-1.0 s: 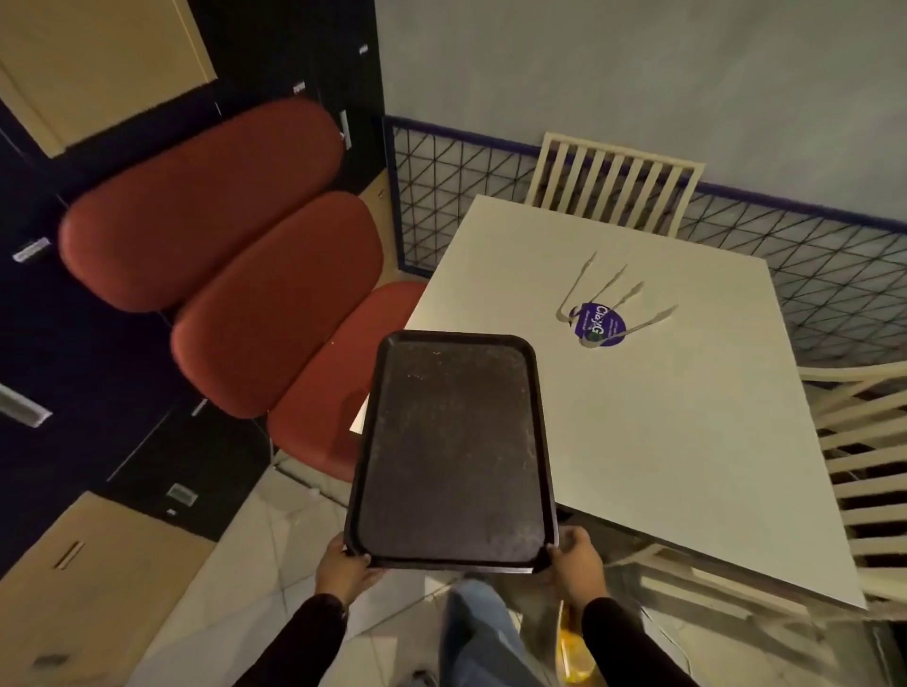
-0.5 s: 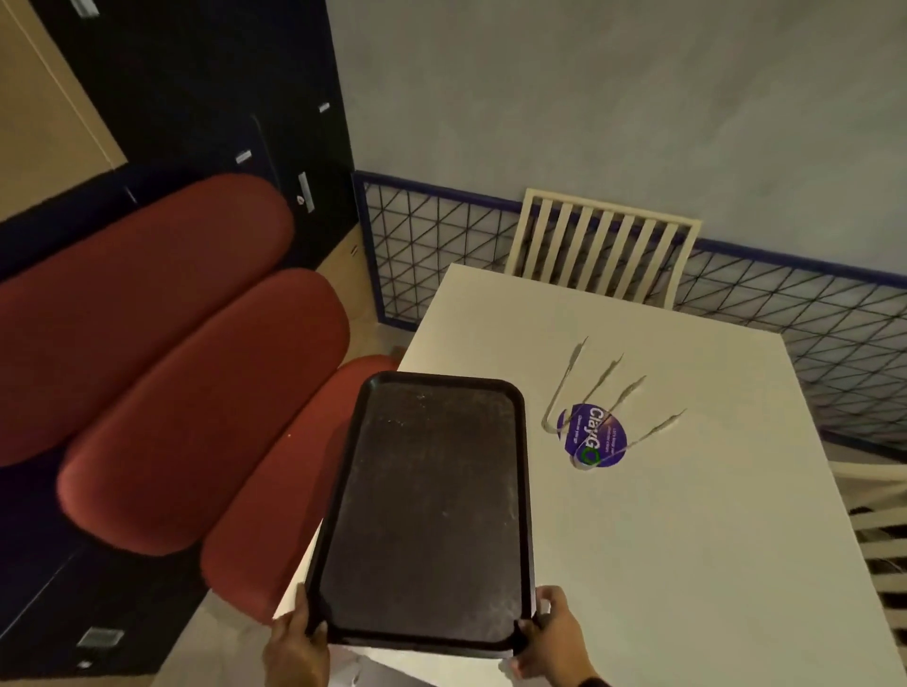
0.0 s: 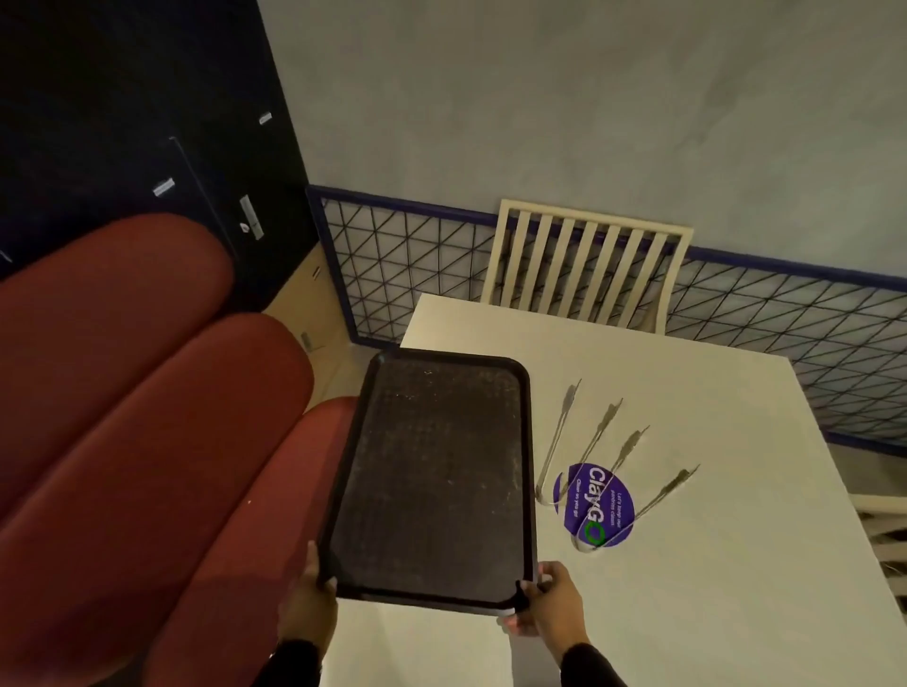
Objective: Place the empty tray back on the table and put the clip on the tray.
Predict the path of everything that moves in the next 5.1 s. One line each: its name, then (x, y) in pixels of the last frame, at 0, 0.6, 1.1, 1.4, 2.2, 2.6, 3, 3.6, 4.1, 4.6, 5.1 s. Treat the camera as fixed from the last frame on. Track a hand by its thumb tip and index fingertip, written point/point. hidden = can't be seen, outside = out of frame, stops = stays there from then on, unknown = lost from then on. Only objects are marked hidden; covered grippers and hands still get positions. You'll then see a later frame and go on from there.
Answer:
dark brown plastic tray: (438, 477) (477, 396) (478, 392) (479, 389) stops
metal tongs: (570, 453) (570, 453) (570, 453) (570, 453) (570, 453) (585, 423) (611, 443) (449, 396) (418, 401) (449, 372) (453, 364)
metal tongs: (624, 497) (624, 497) (624, 497) (624, 497) (629, 494) (670, 551) (682, 563) (571, 399) (511, 376) stops
left hand: (329, 588)/(305, 546) (385, 466)/(372, 437) (387, 461)/(373, 432) (385, 461)/(367, 439) (481, 500)/(491, 479) (598, 463)/(588, 434) (615, 472)/(600, 447) (455, 436)/(442, 411) (424, 433)/(411, 409) (454, 402)/(440, 380) (456, 395)/(444, 376)
right hand: (537, 583)/(530, 581) (549, 492)/(551, 487) (543, 488)/(542, 487) (551, 476)/(546, 494) (607, 521)/(630, 522) (660, 588)/(677, 579) (670, 596)/(688, 588) (571, 439)/(582, 423) (514, 405)/(519, 398) (515, 399)/(530, 398) (531, 414)/(547, 404)

